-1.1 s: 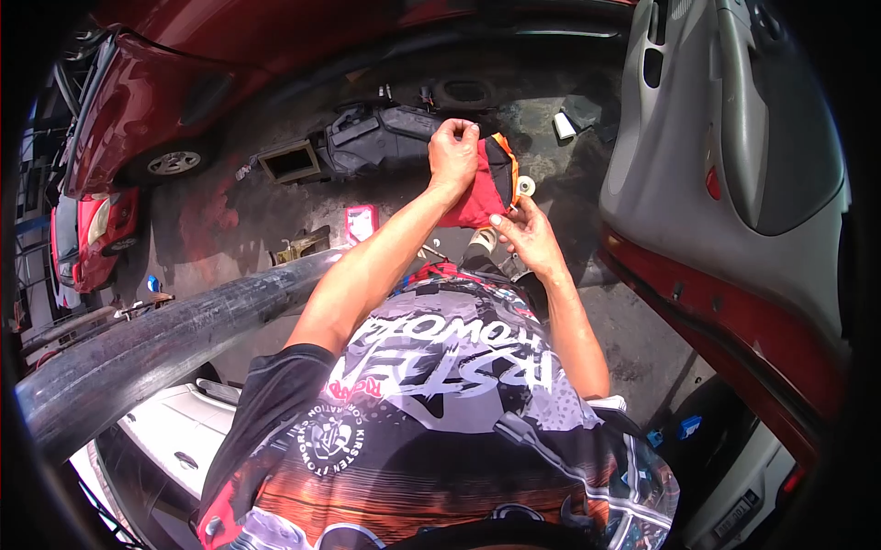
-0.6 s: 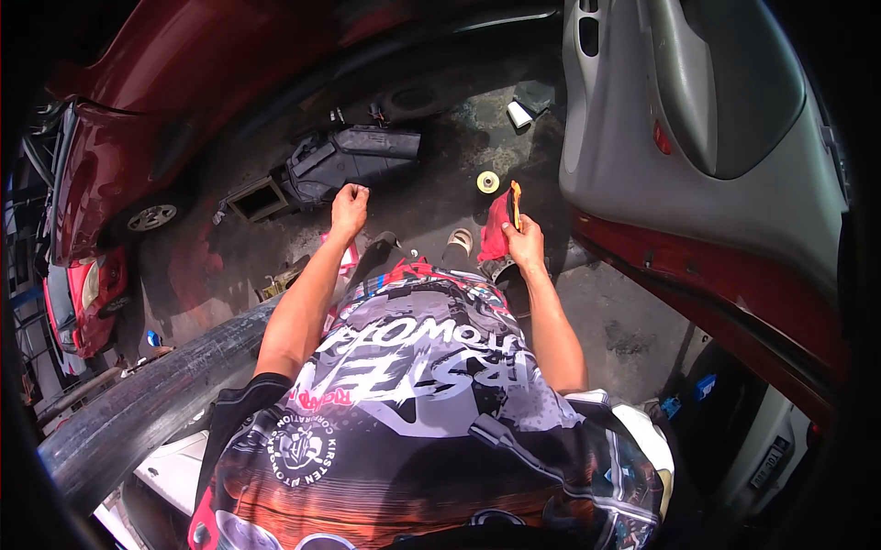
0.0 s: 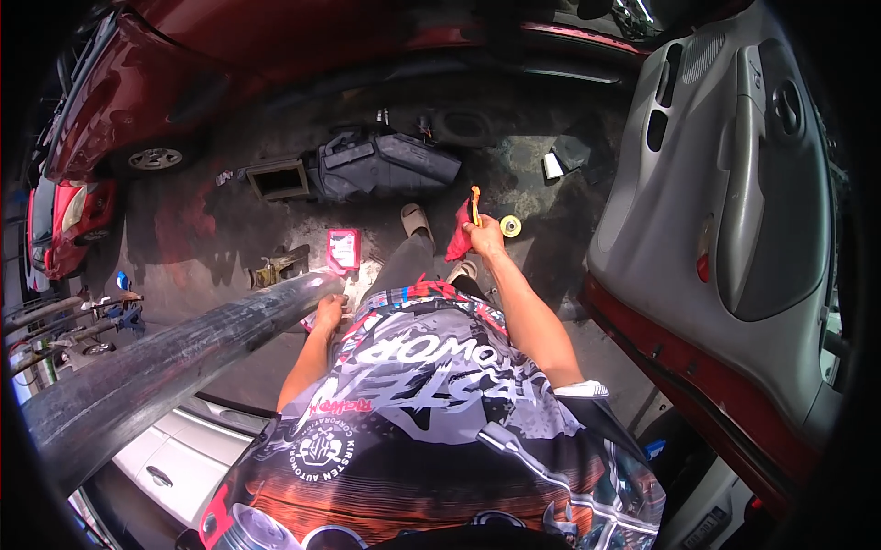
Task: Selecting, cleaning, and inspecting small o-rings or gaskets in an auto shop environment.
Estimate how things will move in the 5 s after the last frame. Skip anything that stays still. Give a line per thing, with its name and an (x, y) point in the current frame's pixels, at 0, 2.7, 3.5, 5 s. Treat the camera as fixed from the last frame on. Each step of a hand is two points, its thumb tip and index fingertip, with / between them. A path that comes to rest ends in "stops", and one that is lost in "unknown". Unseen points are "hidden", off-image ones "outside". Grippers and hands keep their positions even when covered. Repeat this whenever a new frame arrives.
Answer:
red and black pouch with orange trim: (464, 228) (364, 153) stops
left hand: (343, 297)/(346, 299) (361, 201)/(363, 199) (369, 184)/(371, 185) outside

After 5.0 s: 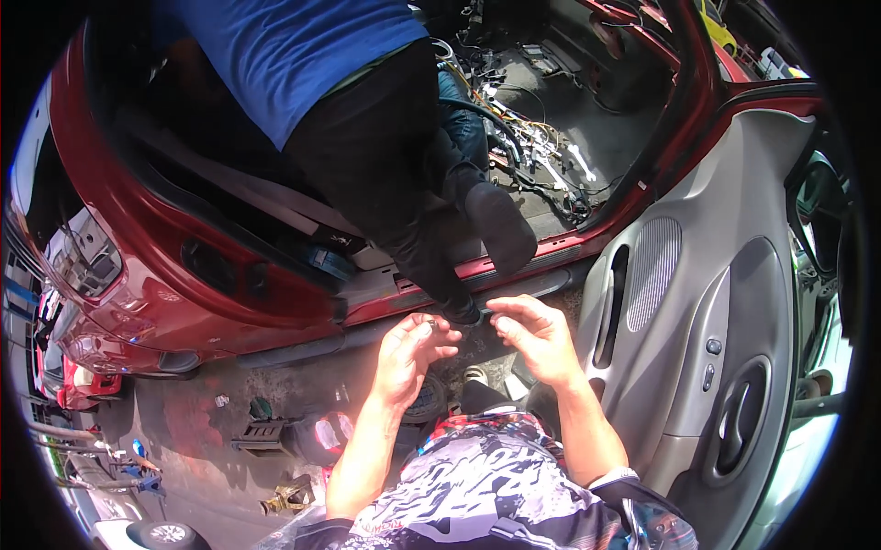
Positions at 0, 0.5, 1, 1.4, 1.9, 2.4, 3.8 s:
black rubber hose with metal fittings: (496, 124) (496, 124) (474, 113) (473, 90) (529, 64) (667, 59) (320, 435)
small o-ring: (428, 323) hidden hidden hidden hidden hidden (291, 395)
left hand: (427, 327)/(438, 325) (412, 349)/(420, 349) (449, 255)/(453, 260) (452, 234)/(455, 244) (448, 223)/(453, 231) (397, 245)/(409, 249) (285, 402)/(296, 395)
right hand: (500, 320)/(494, 301) (553, 211)/(555, 202) (478, 133)/(487, 115) (482, 106)/(487, 112) (567, 105)/(568, 111) (669, 162)/(662, 165) (427, 427)/(374, 386)

